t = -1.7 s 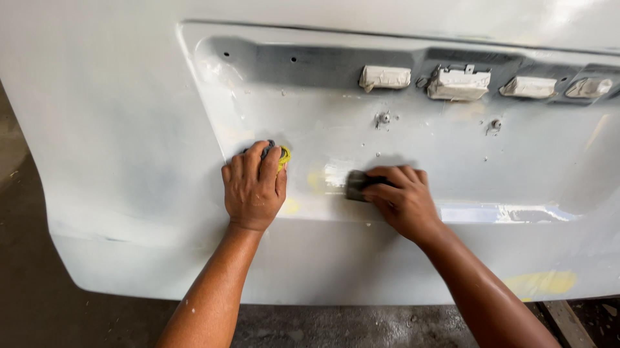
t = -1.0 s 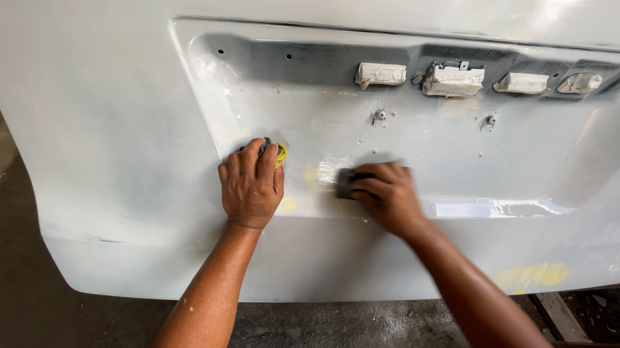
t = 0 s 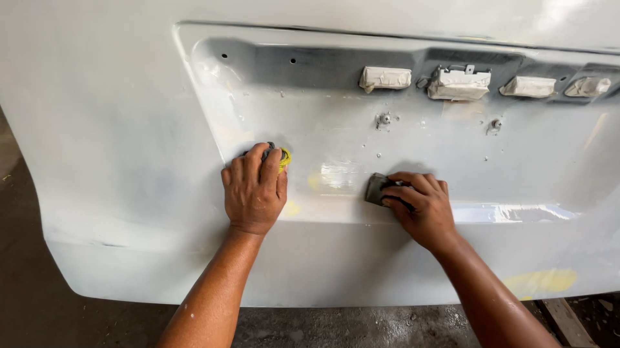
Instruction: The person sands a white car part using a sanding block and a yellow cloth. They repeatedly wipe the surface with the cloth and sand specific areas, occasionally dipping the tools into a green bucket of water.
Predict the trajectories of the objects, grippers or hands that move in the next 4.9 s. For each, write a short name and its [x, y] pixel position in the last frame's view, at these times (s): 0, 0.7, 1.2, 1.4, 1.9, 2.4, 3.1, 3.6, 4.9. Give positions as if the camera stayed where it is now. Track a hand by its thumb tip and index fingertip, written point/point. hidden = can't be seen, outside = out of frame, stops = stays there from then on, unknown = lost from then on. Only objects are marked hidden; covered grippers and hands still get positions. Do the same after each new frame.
dark gray sanding block: [384, 190] [361, 187] [347, 193] [303, 172] [341, 188] [342, 192] [329, 172] [346, 182] [295, 160]
right hand: [383, 199]/[382, 190] [362, 196]/[359, 192] [352, 203]/[348, 198] [308, 182]/[309, 176] [346, 197]/[344, 191] [345, 202]/[341, 198] [334, 182]/[333, 177] [350, 192]/[348, 189] [297, 175]/[298, 171]

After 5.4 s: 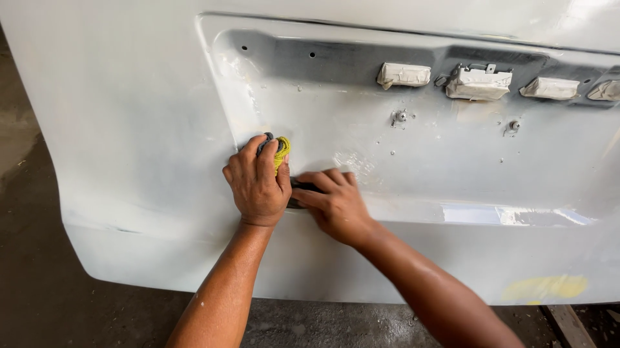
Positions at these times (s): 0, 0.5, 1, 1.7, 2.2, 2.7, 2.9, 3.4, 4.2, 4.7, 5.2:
dark gray sanding block: [303, 193] [322, 198] [348, 201] [316, 200] [319, 195] [325, 194] [390, 199] [367, 200] [492, 221] [496, 221] [303, 202]
yellow and gray cloth: [275, 151] [281, 151] [279, 152] [281, 154] [285, 152] [290, 153] [289, 152] [294, 152] [382, 199] [394, 209] [237, 177]
left hand: [284, 155]/[273, 140] [286, 156]/[278, 141] [286, 157]/[277, 141] [289, 158]/[282, 142] [292, 157]/[284, 141] [295, 157]/[287, 142] [296, 156]/[288, 141] [299, 156]/[290, 141] [391, 202]/[383, 191] [402, 208]/[398, 201] [246, 167]/[230, 160]
right hand: [308, 203]/[296, 194] [328, 207]/[310, 197] [327, 238]/[335, 201] [289, 239]/[307, 197] [285, 230]/[307, 193] [286, 233]/[308, 192] [356, 232]/[372, 197] [335, 235]/[354, 196] [483, 241]/[480, 217] [472, 240]/[483, 220] [280, 248]/[287, 202]

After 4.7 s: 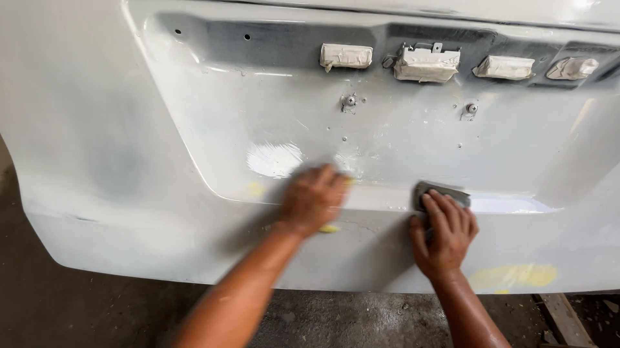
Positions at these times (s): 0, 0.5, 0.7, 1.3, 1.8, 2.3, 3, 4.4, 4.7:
dark gray sanding block: [442, 198] [242, 184] [275, 183] [265, 143] [273, 134] [270, 97] [231, 119] [247, 47] [255, 61]
yellow and gray cloth: [339, 189] [160, 160] [159, 162] [167, 142] [165, 142] [185, 142] [164, 131] [167, 137] [163, 139]
left hand: [346, 187]/[343, 181] [169, 149]/[149, 143] [172, 153]/[150, 145] [178, 136]/[161, 130] [178, 138]/[159, 130] [191, 140]/[177, 132] [175, 130]/[152, 118] [180, 132]/[158, 121] [176, 132]/[154, 122]
right hand: [419, 217]/[430, 197] [219, 230]/[226, 184] [251, 233]/[259, 184] [250, 198]/[250, 147] [257, 188]/[259, 138] [251, 167]/[254, 114] [217, 176]/[213, 126] [219, 114]/[231, 46] [223, 126]/[243, 59]

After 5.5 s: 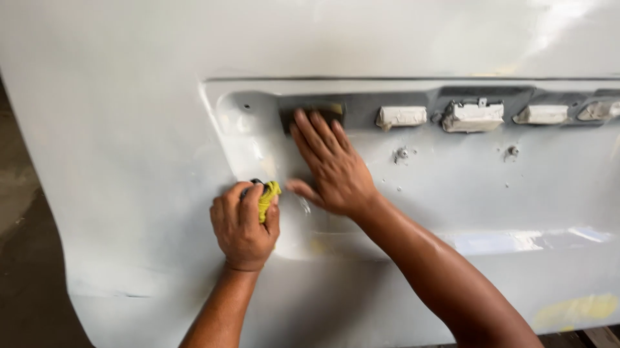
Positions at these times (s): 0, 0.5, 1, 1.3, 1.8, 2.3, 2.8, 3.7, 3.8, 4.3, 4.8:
dark gray sanding block: [312, 119] [325, 128] [332, 131] [321, 86] [289, 112] [289, 106] [326, 91] [294, 119] [289, 113] [274, 93] [273, 106]
yellow and gray cloth: [265, 197] [269, 196] [280, 149] [283, 147] [257, 145] [259, 147] [260, 145] [255, 144] [257, 145] [253, 146] [252, 144]
left hand: [275, 190]/[260, 181] [279, 195]/[263, 186] [282, 153]/[274, 151] [280, 154]/[272, 148] [265, 143]/[252, 130] [266, 143]/[253, 132] [268, 143]/[254, 131] [263, 139]/[246, 128] stops
right hand: [288, 185]/[301, 126] [303, 191]/[313, 136] [311, 187]/[322, 135] [295, 159]/[309, 99] [281, 177]/[284, 121] [280, 172]/[282, 115] [303, 162]/[316, 105] [282, 163]/[281, 126] [276, 154]/[276, 115] [284, 124]/[267, 103] [293, 131]/[269, 110]

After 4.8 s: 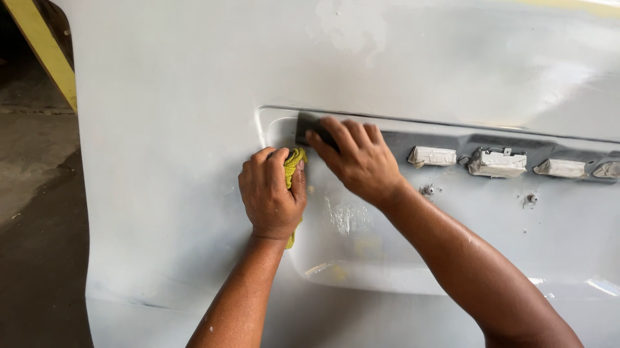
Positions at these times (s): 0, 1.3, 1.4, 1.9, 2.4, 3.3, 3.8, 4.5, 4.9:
dark gray sanding block: [317, 130] [320, 140] [325, 157] [310, 124] [395, 211] [478, 252] [504, 266] outside outside
yellow and gray cloth: [293, 164] [291, 167] [295, 167] [290, 167] [297, 108] [390, 235] [457, 282] outside outside
left hand: [302, 164]/[287, 151] [300, 165]/[286, 153] [302, 164]/[288, 152] [300, 164]/[285, 152] [306, 116]/[293, 100] [400, 237]/[396, 225] [457, 288]/[457, 276] outside outside
right hand: [332, 156]/[313, 134] [332, 168]/[315, 143] [336, 172]/[317, 149] [320, 154]/[308, 128] [399, 230]/[393, 209] [482, 275]/[478, 252] [516, 285]/[514, 268] outside outside

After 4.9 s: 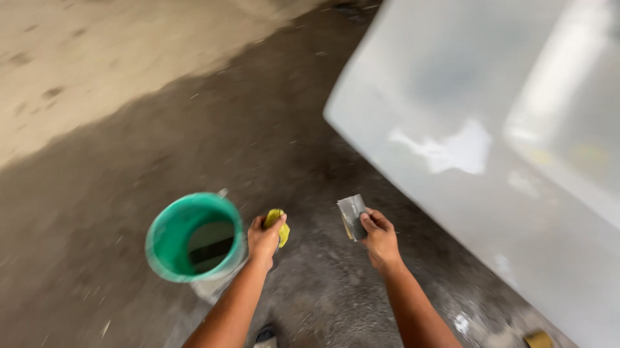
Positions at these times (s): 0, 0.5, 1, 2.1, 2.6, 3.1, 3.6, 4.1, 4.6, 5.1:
dark gray sanding block: [353, 217] [232, 219] [233, 200] [192, 211] [189, 215] [205, 215] [194, 220] [197, 221] [201, 222] [194, 221]
yellow and gray cloth: [277, 227] [211, 224] [197, 200] [222, 209] [222, 219] [210, 205] [227, 217] [193, 195] [215, 216] [201, 191]
left hand: [283, 216]/[276, 219] [219, 231]/[208, 217] [194, 211]/[174, 200] [192, 209]/[194, 210] [190, 213]/[190, 214] [210, 208]/[210, 205] [194, 218]/[196, 218] [194, 213]/[198, 213] [207, 220]/[204, 222] [196, 221]/[197, 221]
right hand: [364, 214]/[358, 209] [227, 222]/[230, 214] [233, 201]/[235, 196] [226, 217]/[226, 215] [225, 218]/[224, 213] [211, 188]/[216, 193] [225, 217]/[232, 212] [214, 181]/[216, 184] [216, 196]/[223, 198] [200, 198]/[201, 195]

